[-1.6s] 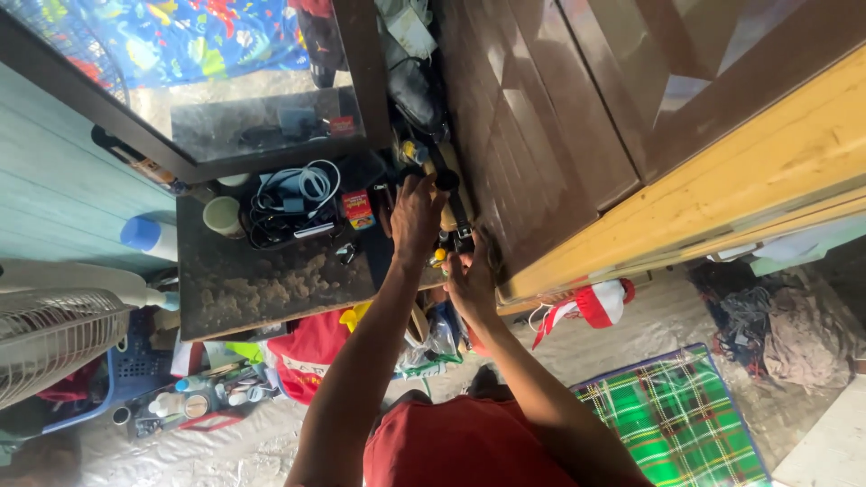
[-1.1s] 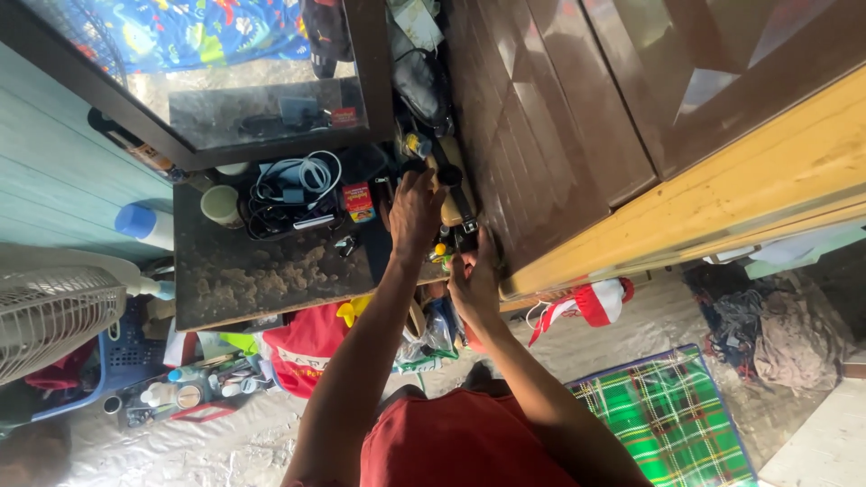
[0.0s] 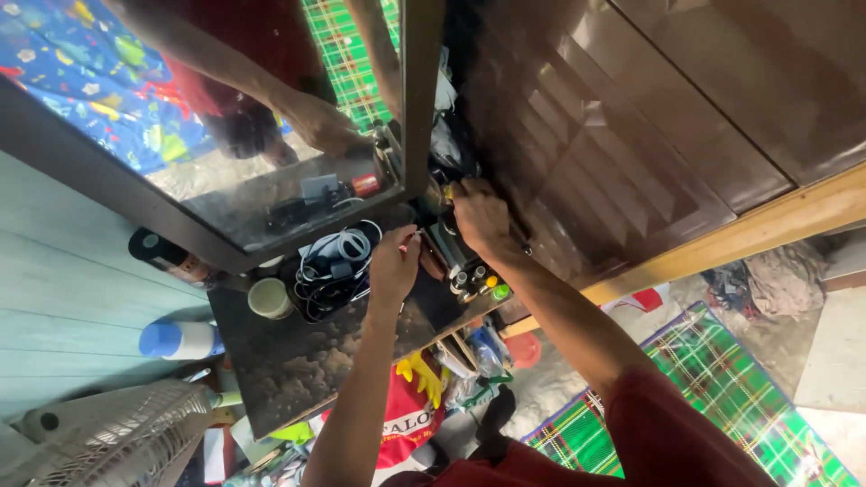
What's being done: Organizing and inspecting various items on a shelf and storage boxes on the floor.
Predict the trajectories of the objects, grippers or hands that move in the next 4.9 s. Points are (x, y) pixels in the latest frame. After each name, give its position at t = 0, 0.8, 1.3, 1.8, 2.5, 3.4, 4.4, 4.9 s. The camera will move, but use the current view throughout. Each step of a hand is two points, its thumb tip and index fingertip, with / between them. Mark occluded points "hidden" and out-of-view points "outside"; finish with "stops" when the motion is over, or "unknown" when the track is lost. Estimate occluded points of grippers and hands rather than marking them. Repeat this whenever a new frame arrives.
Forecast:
small blue bottle with yellow label: (451, 192) (458, 288) (427, 312) (445, 311) (451, 310) (495, 182) (460, 181) hidden
left hand: (417, 237)/(415, 226) (449, 267)/(447, 260) (427, 300)/(429, 297) (430, 291)/(436, 286) (450, 302)/(455, 292) (441, 217)/(441, 208) (444, 203)/(444, 192) (448, 205)/(446, 198)
right hand: (459, 207)/(455, 187) (449, 295)/(454, 273) (420, 326)/(413, 332) (444, 315)/(430, 321) (431, 331)/(441, 324) (501, 187)/(509, 181) (469, 184)/(473, 174) (464, 197)/(465, 189)

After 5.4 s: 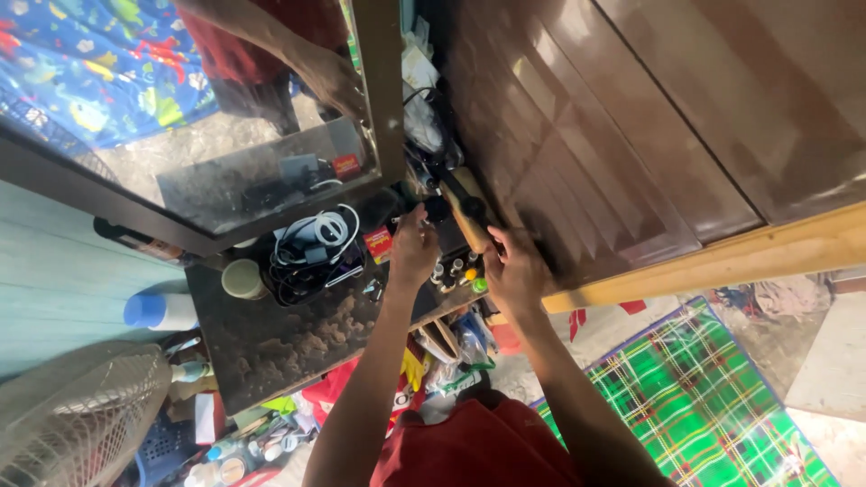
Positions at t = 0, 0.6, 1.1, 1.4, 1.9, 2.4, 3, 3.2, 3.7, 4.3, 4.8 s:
left hand: (426, 231)/(421, 204) (464, 210)/(462, 196) (473, 214)/(465, 192) (489, 224)/(464, 195) (480, 215)/(459, 193) (475, 217)/(451, 196) (408, 242)/(399, 224) (386, 280)/(394, 274) (367, 331)/(354, 306) (328, 349)/(321, 348) (323, 360)/(329, 368)
right hand: (487, 246)/(488, 230) (495, 266)/(508, 236) (496, 267)/(507, 237) (493, 266)/(498, 236) (485, 261)/(488, 230) (489, 260)/(490, 230) (464, 267)/(462, 248) (423, 279)/(429, 283) (356, 312)/(355, 300) (341, 368)/(326, 359) (385, 333)/(383, 338)

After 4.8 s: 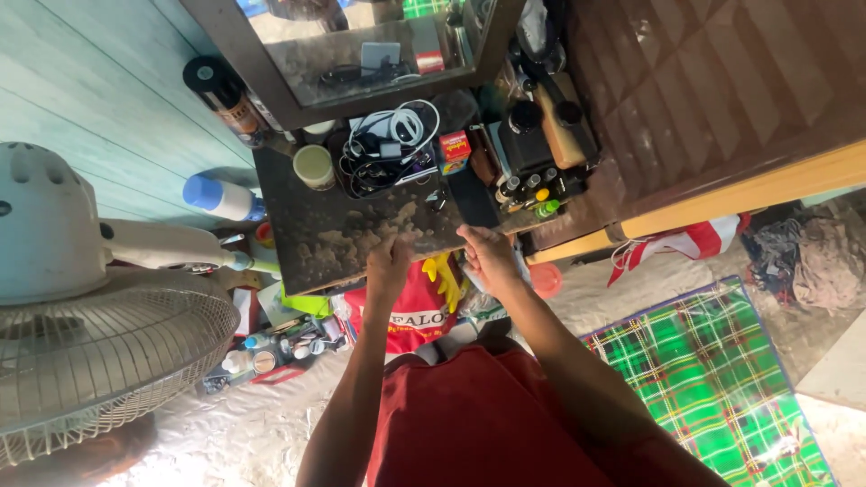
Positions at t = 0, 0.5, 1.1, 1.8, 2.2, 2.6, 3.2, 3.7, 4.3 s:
left hand: (404, 240)/(408, 250) (415, 243)/(421, 232) (414, 235)/(417, 222) (405, 227)/(408, 215) (407, 224)/(408, 212) (406, 225)/(406, 210) (405, 227)/(406, 213) (395, 226)/(392, 214) (361, 183)/(356, 184)
right hand: (463, 227)/(458, 233) (466, 232)/(468, 221) (456, 215)/(458, 204) (454, 184)/(457, 171) (449, 171)/(447, 153) (418, 207)/(406, 182) (439, 208)/(430, 189) (450, 223)/(443, 204) (407, 218)/(402, 197)

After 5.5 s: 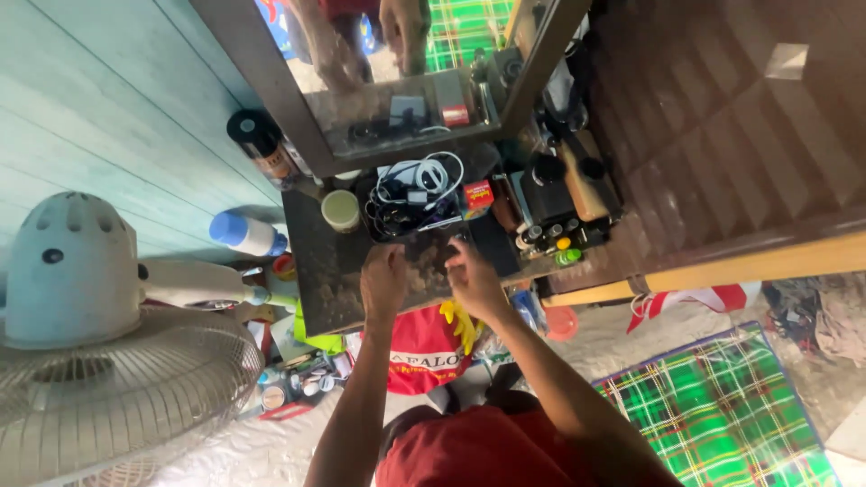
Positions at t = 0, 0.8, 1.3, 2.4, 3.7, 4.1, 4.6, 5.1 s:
left hand: (396, 255)/(399, 247) (404, 285)/(411, 275) (380, 298)/(388, 291) (259, 436)/(254, 419) outside outside outside outside
right hand: (448, 278)/(449, 244) (451, 270)/(446, 269) (422, 294)/(423, 287) (316, 405)/(308, 386) outside outside outside (9, 451)/(54, 420)

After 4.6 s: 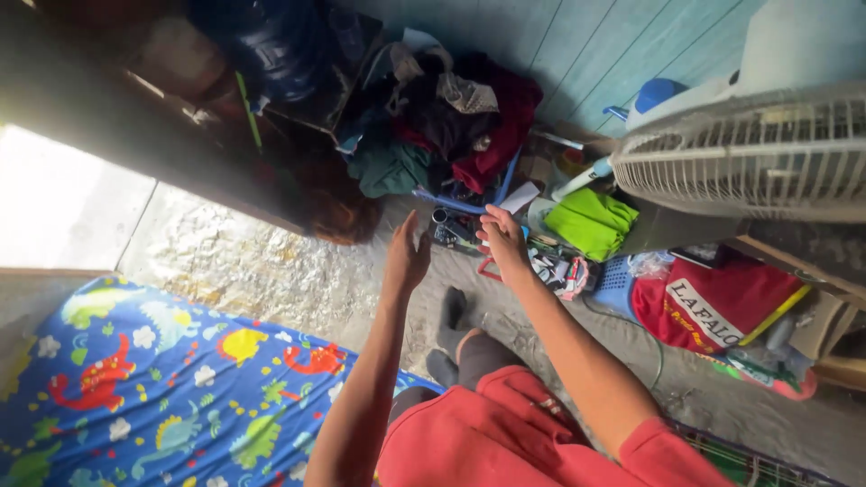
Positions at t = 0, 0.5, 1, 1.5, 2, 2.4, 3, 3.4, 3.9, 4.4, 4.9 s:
dark green garment: (391, 168) (391, 168) (409, 142) (408, 107) (409, 97) (413, 32) (423, 27) (423, 27) (423, 27) hidden hidden
black garment: (444, 124) (444, 124) (445, 96) (459, 76) (457, 73) (455, 46) (458, 68) (459, 0) outside outside (432, 70)
maroon garment: (498, 129) (498, 129) (498, 129) (498, 129) (498, 129) (498, 129) (498, 129) (498, 129) (450, 107) (468, 94) (483, 106)
gray patterned cloth: (467, 95) (467, 95) (467, 95) (467, 95) (467, 95) (467, 95) (467, 95) (467, 95) (435, 65) (403, 57) (403, 57)
left hand: (426, 233)/(414, 209) (412, 160)/(399, 143) (426, 118)/(422, 123) (411, 118)/(400, 103) (418, 130)/(385, 118) (417, 87)/(397, 66) (433, 125)/(431, 103) (446, 115)/(441, 87) (414, 135)/(408, 118) (440, 116)/(437, 93) (440, 133)/(430, 131)
right hand: (486, 221)/(490, 205) (449, 144)/(469, 146) (452, 95)/(453, 103) (460, 114)/(466, 120) (473, 117)/(484, 118) (418, 96)/(433, 104) (462, 133)/(470, 126) (478, 132)/(491, 141) (440, 112)/(439, 116) (457, 118)/(486, 112) (458, 133)/(462, 129)

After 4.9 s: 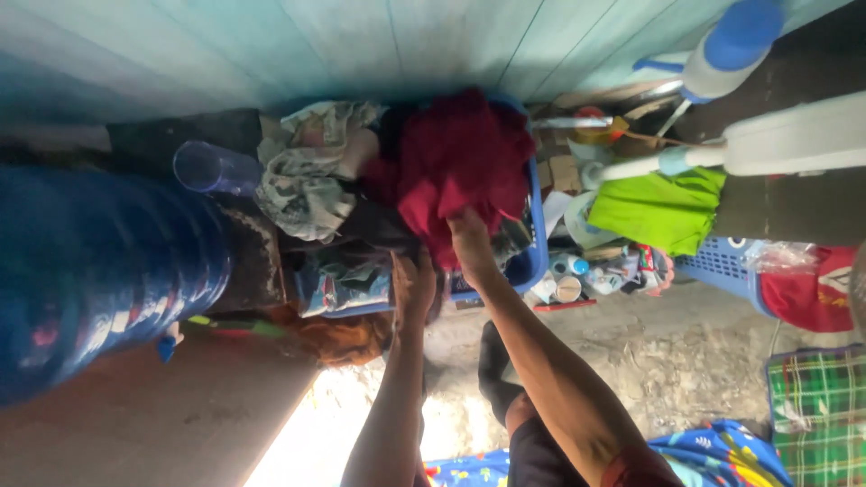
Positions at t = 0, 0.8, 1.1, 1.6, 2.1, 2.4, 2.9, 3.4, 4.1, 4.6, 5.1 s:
black garment: (379, 227) (395, 235) stops
orange and white carton: (555, 212) (555, 212) (555, 212) (555, 212) (555, 212) (555, 212) (555, 212) (555, 212) (543, 230) (554, 221) (568, 308)
left hand: (425, 249)/(407, 247) (476, 484)/(480, 448) outside outside outside outside outside outside (553, 313)/(552, 296) (541, 326)/(537, 308) (583, 380)/(560, 364)
right hand: (451, 238)/(452, 223) (571, 475)/(586, 424) outside outside outside outside outside outside (578, 253)/(559, 245) (600, 255)/(589, 243) (611, 370)/(629, 350)

